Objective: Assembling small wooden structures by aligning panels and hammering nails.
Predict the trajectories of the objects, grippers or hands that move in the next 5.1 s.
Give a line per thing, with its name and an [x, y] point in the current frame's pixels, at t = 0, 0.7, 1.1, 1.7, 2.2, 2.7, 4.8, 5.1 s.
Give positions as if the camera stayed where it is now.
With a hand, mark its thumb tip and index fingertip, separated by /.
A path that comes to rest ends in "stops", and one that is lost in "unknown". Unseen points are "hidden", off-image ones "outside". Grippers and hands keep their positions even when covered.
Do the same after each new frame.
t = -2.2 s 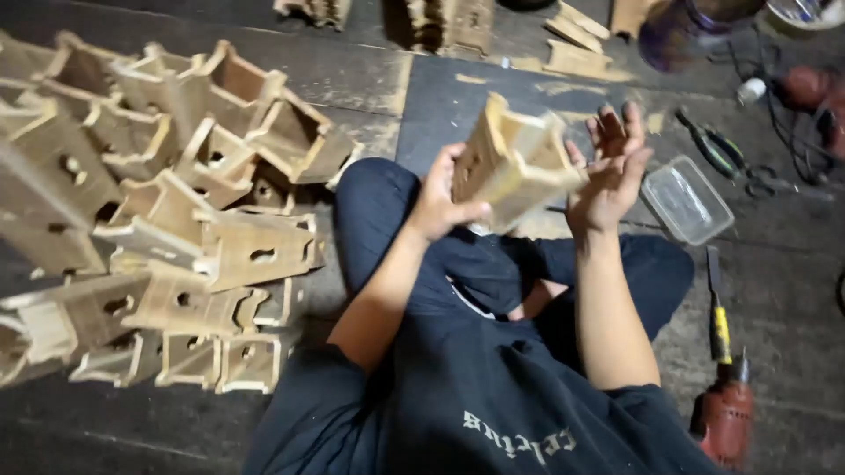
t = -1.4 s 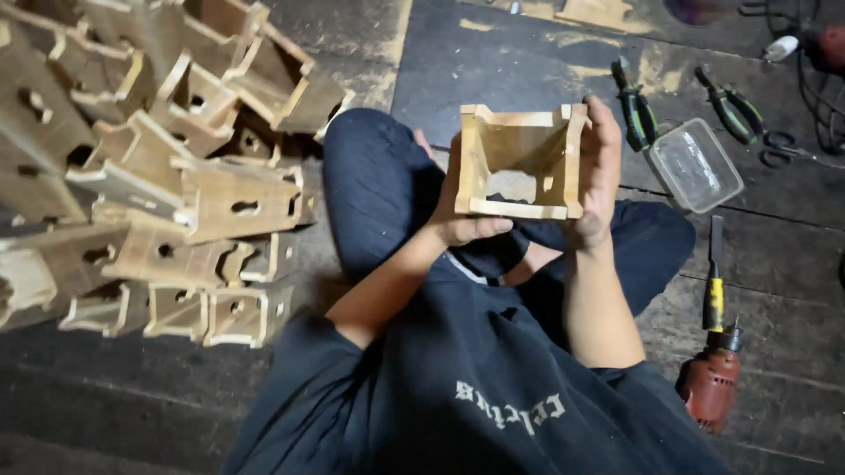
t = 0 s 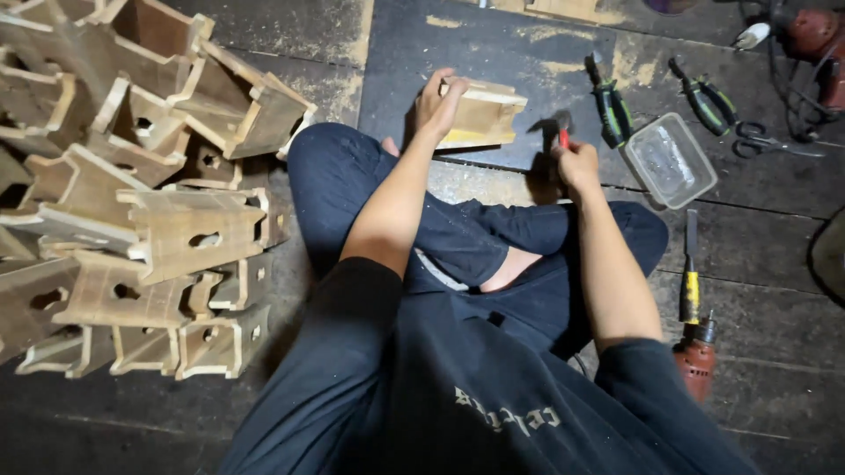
assembled tapered wooden box: [475, 115] [471, 120] [476, 131] [486, 109] [493, 162] [521, 213] hidden hidden
red-handled claw hammer: [562, 140] [529, 113] [523, 136] [566, 130] hidden hidden [478, 293] [478, 293]
left hand: [467, 82]/[455, 71] [469, 96]/[461, 79] [467, 98]/[459, 83] [501, 112]/[469, 58] [527, 192]/[550, 122] [396, 227]/[353, 136] outside [58, 255]/[17, 237]
right hand: [559, 149]/[559, 151] [533, 121]/[526, 109] [526, 133]/[514, 133] [560, 138]/[569, 130] [530, 152]/[517, 98] [572, 208]/[542, 156] [604, 145]/[605, 135] [553, 159]/[556, 149]

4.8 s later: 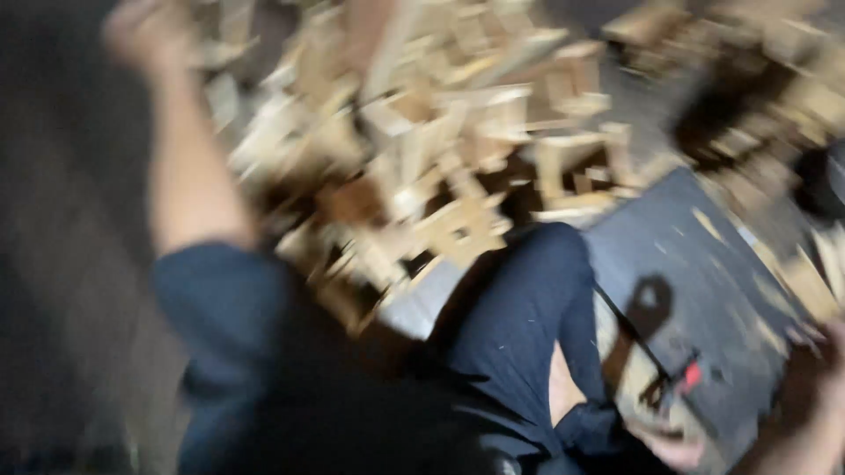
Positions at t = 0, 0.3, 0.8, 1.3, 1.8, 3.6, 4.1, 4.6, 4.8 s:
red-handled claw hammer: [684, 379] [684, 379] [753, 340] [752, 333] [807, 324] [825, 300] stops
left hand: [201, 71]/[171, 27] [363, 60]/[363, 28] [261, 69]/[253, 42] unknown
right hand: [818, 319]/[825, 312] [779, 294]/[790, 288] [689, 330]/[744, 327] [697, 335]/[723, 332] [742, 327]/[773, 318] [783, 338]/[795, 323] [763, 341]/[780, 328] [757, 340]/[778, 330] [730, 320]/[746, 308]

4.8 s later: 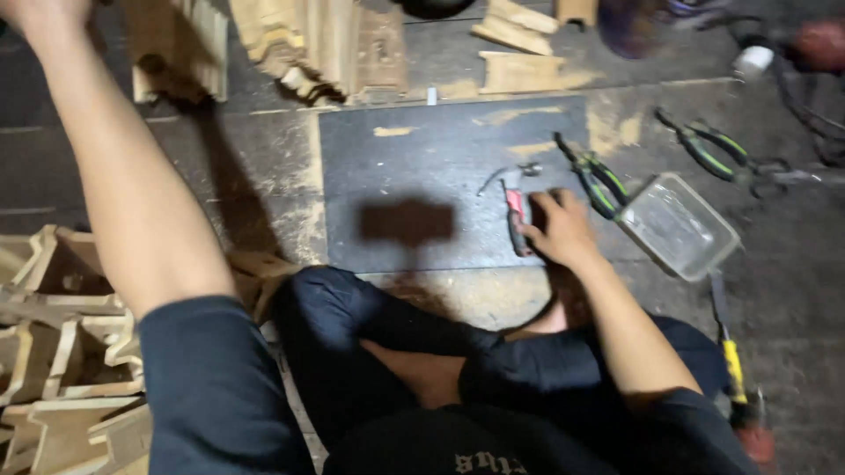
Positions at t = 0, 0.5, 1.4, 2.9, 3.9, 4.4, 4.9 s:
red-handled claw hammer: [515, 206] [554, 216] [533, 205] [537, 203] [582, 212] [618, 219] [653, 214]
stack of plain wooden panels: hidden [581, 45] [661, 122] [641, 85] [651, 97] stops
wooden panel with keyhole: hidden hidden hidden [401, 6] [448, 5] hidden hidden
left hand: [211, 59]/[127, 6] [605, 75]/outside [703, 111]/[639, 67] [415, 36]/[392, 22] [444, 46]/outside unknown
right hand: [522, 229]/[529, 201] [540, 232]/[539, 217] [537, 260]/[540, 245] [631, 104]/[675, 71] [519, 206]/[534, 158] [595, 209]/[596, 197] [619, 205]/[621, 198]

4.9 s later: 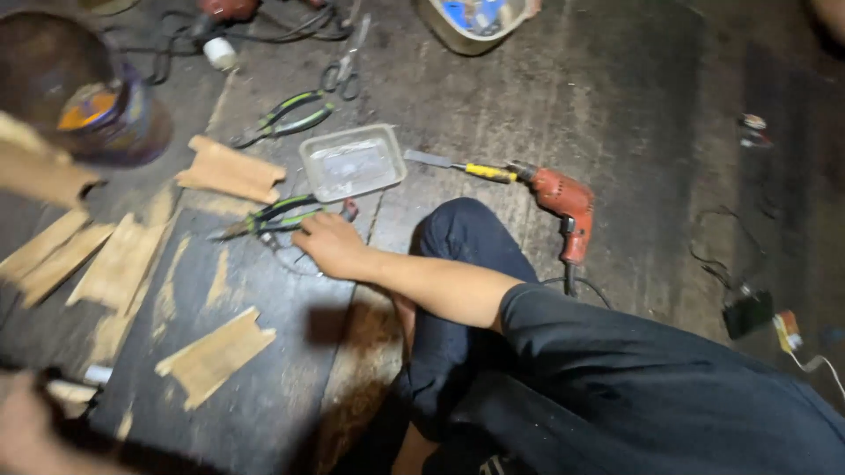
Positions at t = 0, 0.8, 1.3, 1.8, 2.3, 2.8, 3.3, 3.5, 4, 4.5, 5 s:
red-handled claw hammer: [317, 231] [266, 250] stops
plain notched wooden panel: [215, 358] [190, 358] [161, 301] stops
plain notched wooden panel: hidden [180, 358] [188, 380] [235, 389] [225, 396] [218, 401] [223, 399] [222, 398] [223, 399] [234, 378] [230, 376]
wooden panel with keyhole: hidden [105, 468] outside [185, 405] [182, 403] [174, 389] [182, 396] stops
wooden panel with keyhole: hidden [129, 453] [92, 456] stops
left hand: [28, 366]/[30, 382] [150, 457]/outside outside [217, 425]/[186, 407] [212, 419]/[152, 423] [204, 431]/[166, 438] [205, 443]/[192, 455] [207, 440]/[196, 459] [213, 432]/[182, 450] [223, 395]/[214, 401] [219, 396]/[210, 407]
right hand: [306, 245]/[301, 239] [223, 362]/[176, 329] [231, 346]/[198, 359] [247, 382]/[195, 357] [237, 369]/[238, 359] [229, 363]/[236, 352] [240, 351]/[242, 348] [240, 347]/[240, 345] stops

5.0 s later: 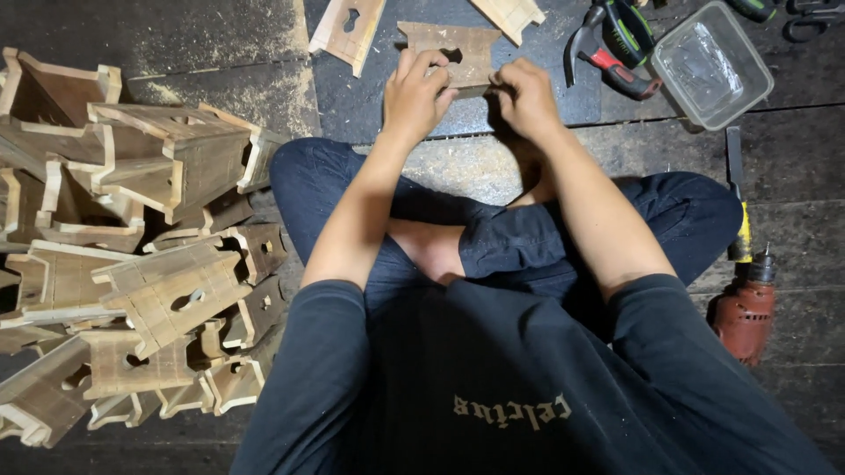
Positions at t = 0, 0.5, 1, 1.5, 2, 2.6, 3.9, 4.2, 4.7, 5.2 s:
plain notched wooden panel: [471, 91] [470, 91] [470, 87] [473, 88] [486, 90] [477, 87] [491, 87] [489, 81] stops
wooden panel with keyhole: [449, 55] [445, 55] [450, 54] [451, 54] [468, 54] [455, 51] [473, 52] [470, 46] [466, 44] [462, 45]
left hand: [451, 90]/[442, 87] [451, 90]/[443, 86] [449, 91]/[442, 85] [452, 90]/[446, 80] [467, 93]/[463, 82] [455, 88]/[452, 72] [468, 89]/[464, 78] [470, 84]/[465, 77] [465, 83]/[461, 72] [463, 82]/[459, 70]
right hand: [500, 91]/[503, 89] [499, 91]/[499, 84] [677, 65]/[683, 62] [676, 62]/[690, 59] [685, 61]/[687, 54] [708, 36]/[712, 34] [762, 29]/[763, 16] [718, 58]/[735, 41] [679, 65]/[683, 51] [683, 59]/[678, 51]

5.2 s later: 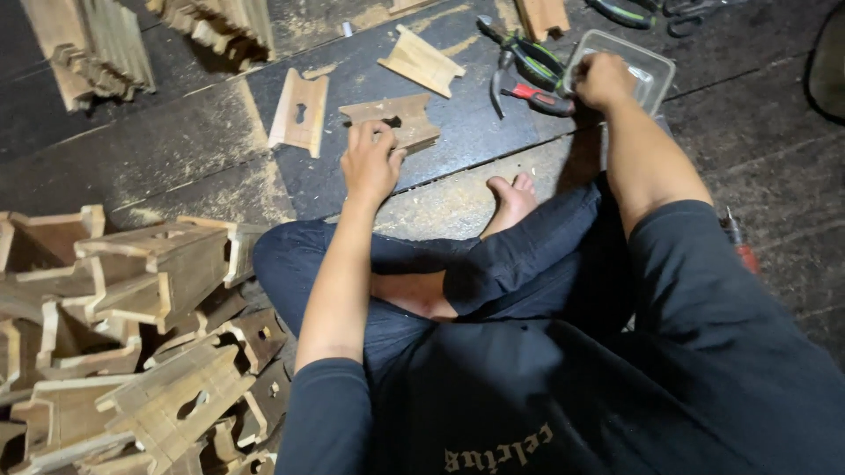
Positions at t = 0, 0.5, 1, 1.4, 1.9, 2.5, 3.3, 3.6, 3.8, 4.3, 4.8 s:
right hand: [587, 84]/[581, 78] [602, 66]/[598, 62] [616, 56]/[618, 52] [611, 36]/[609, 26] [428, 132]/[427, 126] [432, 137]/[430, 135] [429, 138]/[429, 137] [428, 141]/[425, 139] [441, 143]/[425, 115] [438, 140]/[434, 128] [434, 140]/[435, 137]

